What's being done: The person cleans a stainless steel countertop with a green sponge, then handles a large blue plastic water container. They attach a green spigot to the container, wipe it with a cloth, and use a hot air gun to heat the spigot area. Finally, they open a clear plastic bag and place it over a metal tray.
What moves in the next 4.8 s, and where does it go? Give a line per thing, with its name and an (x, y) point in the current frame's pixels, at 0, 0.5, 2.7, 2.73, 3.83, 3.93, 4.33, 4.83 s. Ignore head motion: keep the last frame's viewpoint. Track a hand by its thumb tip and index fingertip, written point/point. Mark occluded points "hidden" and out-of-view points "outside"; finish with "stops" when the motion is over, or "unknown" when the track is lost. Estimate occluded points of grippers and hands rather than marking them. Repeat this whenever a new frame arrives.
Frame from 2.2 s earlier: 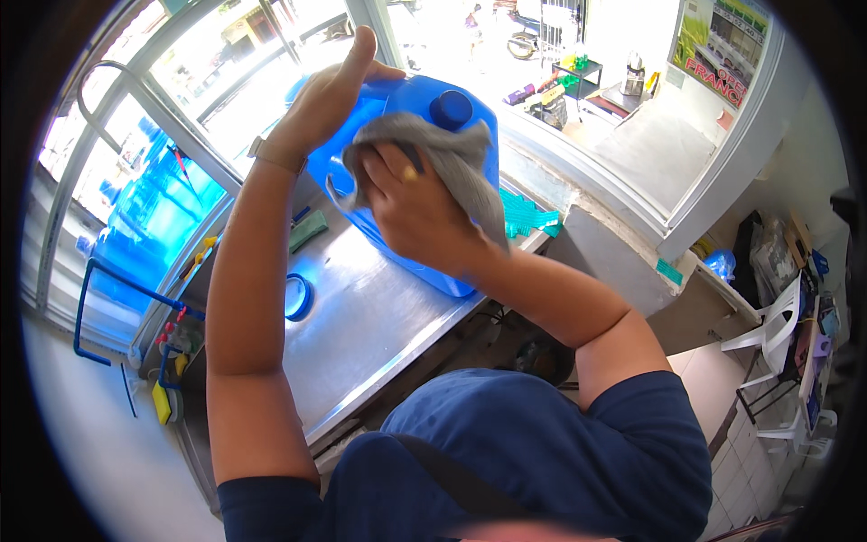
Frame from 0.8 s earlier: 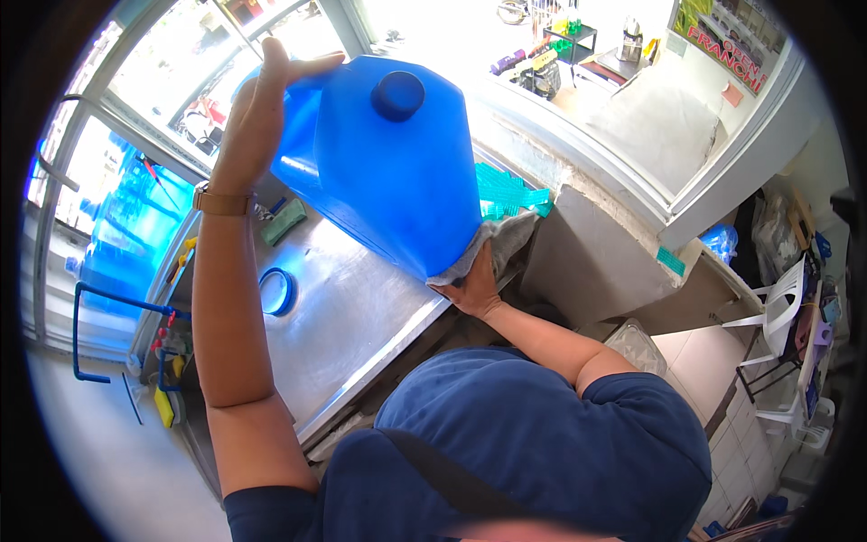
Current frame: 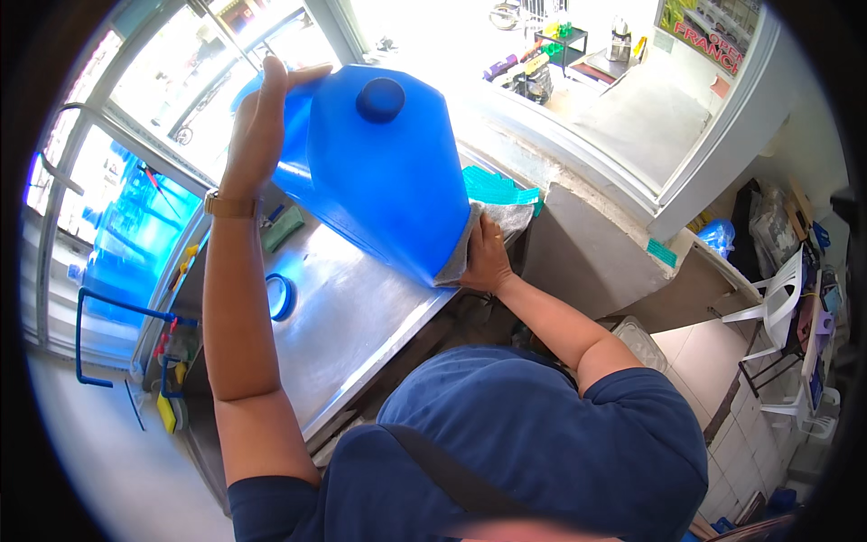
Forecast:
large blue plastic water container: (368, 169) (368, 182) (368, 168) (366, 167) (328, 178) (321, 178) (316, 179) (331, 179)
grey cloth: (485, 233) (373, 97) (415, 96) (412, 97) (349, 193) (338, 156) (375, 176) (314, 177)
left hand: (268, 60)/(328, 73) (263, 60)/(313, 76) (249, 114)/(312, 89) (252, 115)/(313, 90) (311, 145)/(266, 81) (337, 240)/(245, 175) (360, 229)/(333, 209) (368, 195)/(316, 144)
right hand: (436, 269)/(466, 207) (338, 129)/(333, 73) (352, 95)/(324, 83) (340, 87)/(312, 78) (351, 156)/(327, 93) (329, 187)/(297, 132) (356, 117)/(342, 58) (406, 77)/(383, 56)

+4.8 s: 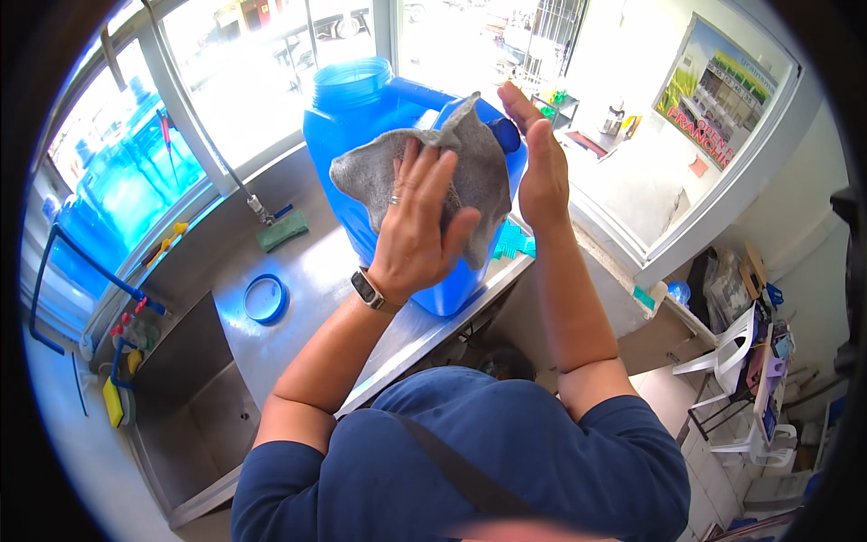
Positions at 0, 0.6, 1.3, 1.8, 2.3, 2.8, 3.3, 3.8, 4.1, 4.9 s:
grey cloth: (427, 173) (415, 128) (379, 151) (384, 178) (408, 305) (372, 258) (358, 206) (340, 241) (385, 288) (460, 321)
left hand: (469, 205)/(446, 145) (438, 113)/(460, 97) (451, 189)/(425, 155) (430, 182)/(417, 152) (453, 333)/(445, 310) (365, 240)/(387, 230) (369, 190)/(379, 183) (331, 217)/(344, 201) (384, 269)/(405, 257) (415, 264)/(463, 266)
right hand: (548, 124)/(505, 95) (535, 138)/(492, 107) (535, 139)/(490, 111) (527, 145)/(491, 113) (541, 151)/(494, 110) (547, 149)/(493, 109) (543, 146)/(492, 110) (540, 154)/(494, 111) unknown

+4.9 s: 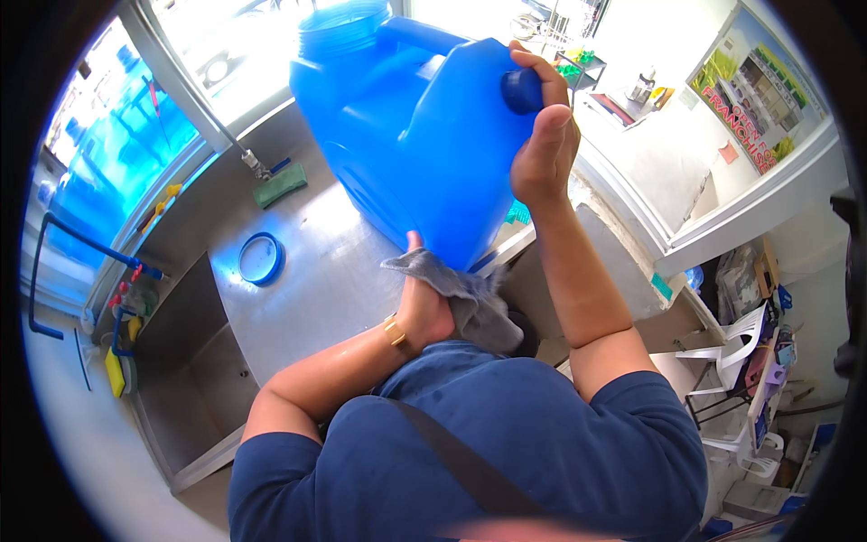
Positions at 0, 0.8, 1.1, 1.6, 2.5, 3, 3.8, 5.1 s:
large blue plastic water container: (413, 138) (462, 140) (465, 130) (438, 131) (415, 148) (417, 143) (414, 155) (397, 148)
grey cloth: (463, 295) (484, 141) (513, 202) (506, 166) (386, 47) (393, 114) (412, 81) (383, 34)
left hand: (416, 229)/(471, 234) (535, 29)/outside (528, 129)/(459, 29) (496, 164)/(477, 32) (458, 200)/(439, 46) (453, 210)/(426, 44) (461, 192)/(418, 40) (465, 188)/(432, 44)
right hand: (559, 110)/(518, 61) (439, 163)/(484, 103) (442, 216)/(468, 149) (477, 200)/(457, 132) (378, 62)/(345, 53) (366, 120)/(351, 113) (408, 117)/(388, 95) (357, 35)/(344, 39)

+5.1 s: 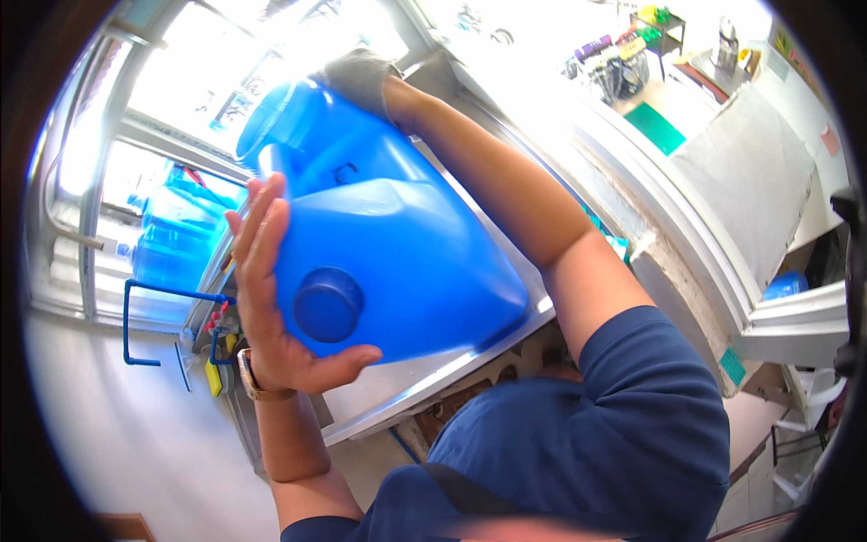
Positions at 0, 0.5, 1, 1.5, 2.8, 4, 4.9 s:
large blue plastic water container: (379, 237) (390, 219) (397, 218) (397, 218) (345, 247) (348, 236) (418, 245)
grey cloth: (359, 79) (464, 169) (558, 273) (437, 316) (346, 185) (369, 205) (489, 406)
left hand: (384, 345)/(280, 201) (397, 327)/(305, 196) (361, 353)/(250, 285) (445, 446)/(416, 443) (335, 165)/(348, 144) (371, 180)/(397, 171) (472, 439)/(498, 379)
right hand: (326, 95)/(320, 100) (436, 177)/(434, 171) (514, 256)/(517, 231) (390, 336)/(399, 287) (291, 315)/(305, 176) (315, 304)/(334, 204) (513, 375)/(505, 353)

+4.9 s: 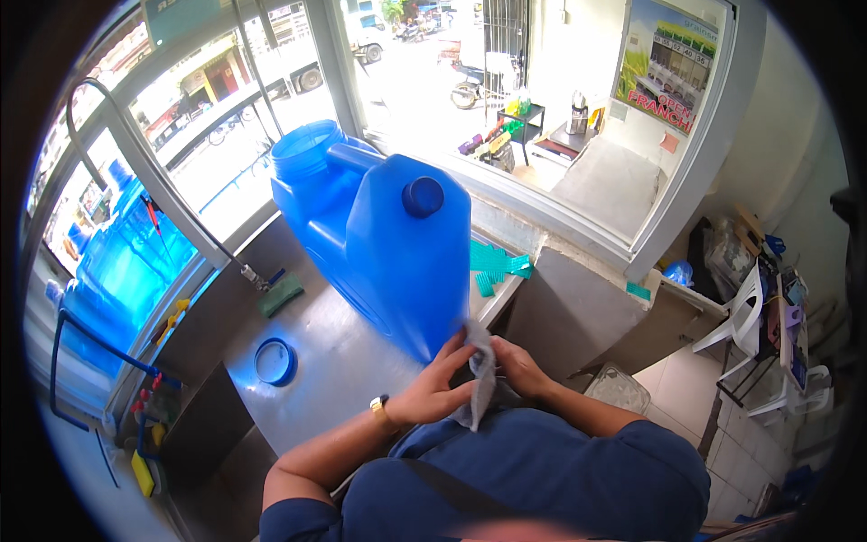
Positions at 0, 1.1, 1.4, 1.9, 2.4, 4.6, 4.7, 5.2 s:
grey cloth: (478, 373) (456, 341) (439, 359) (484, 368) (460, 452) hidden hidden hidden
green plastic seal band: hidden hidden hidden hidden hidden (468, 161) (457, 154) (489, 124)
left hand: (483, 386)/(481, 335) (442, 389)/(434, 368) (400, 363)/(403, 361) (467, 392)/(459, 392) (440, 471)/(438, 461) (388, 361)/(362, 313) (386, 335)/(359, 285) (409, 220)/(378, 157)
right hand: (486, 345)/(470, 342) (467, 310)/(461, 305) (447, 336)/(450, 324) (506, 358)/(502, 353) (471, 428)/(473, 425) (478, 171)/(473, 149) (469, 167)/(462, 142) (486, 167)/(487, 169)

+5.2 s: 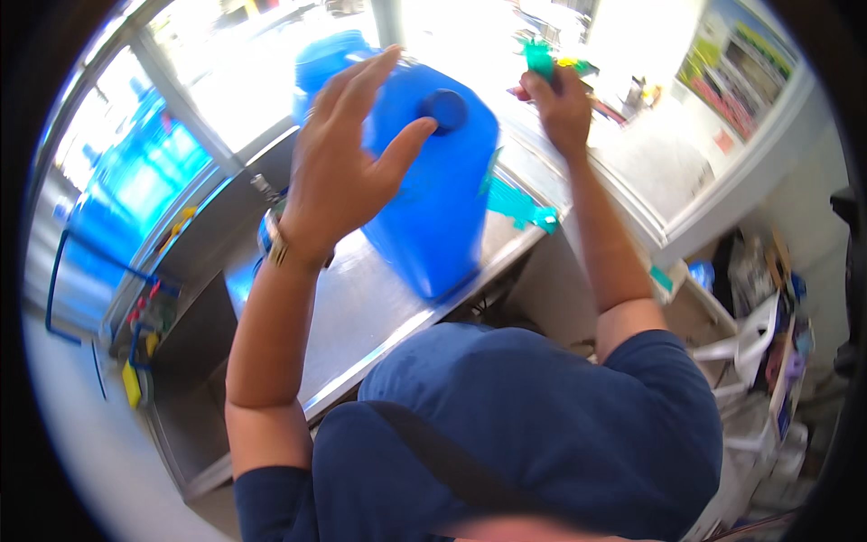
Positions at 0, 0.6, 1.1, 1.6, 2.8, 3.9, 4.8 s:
green plastic seal band: (539, 60) (523, 155) (514, 156) (531, 165) (438, 84) (447, 113) (441, 115)
left hand: (425, 138)/(398, 63) (423, 211)/(403, 159) (411, 220)/(390, 176) (385, 223)/(362, 177) (417, 85)/(410, 81) (438, 146)/(429, 96) (429, 154)/(414, 112)
right hand: (527, 104)/(528, 106) (501, 173)/(507, 170) (507, 175)/(512, 173) (522, 171)/(523, 172) (458, 81)/(463, 72) (467, 142)/(444, 93) (463, 139)/(453, 73)

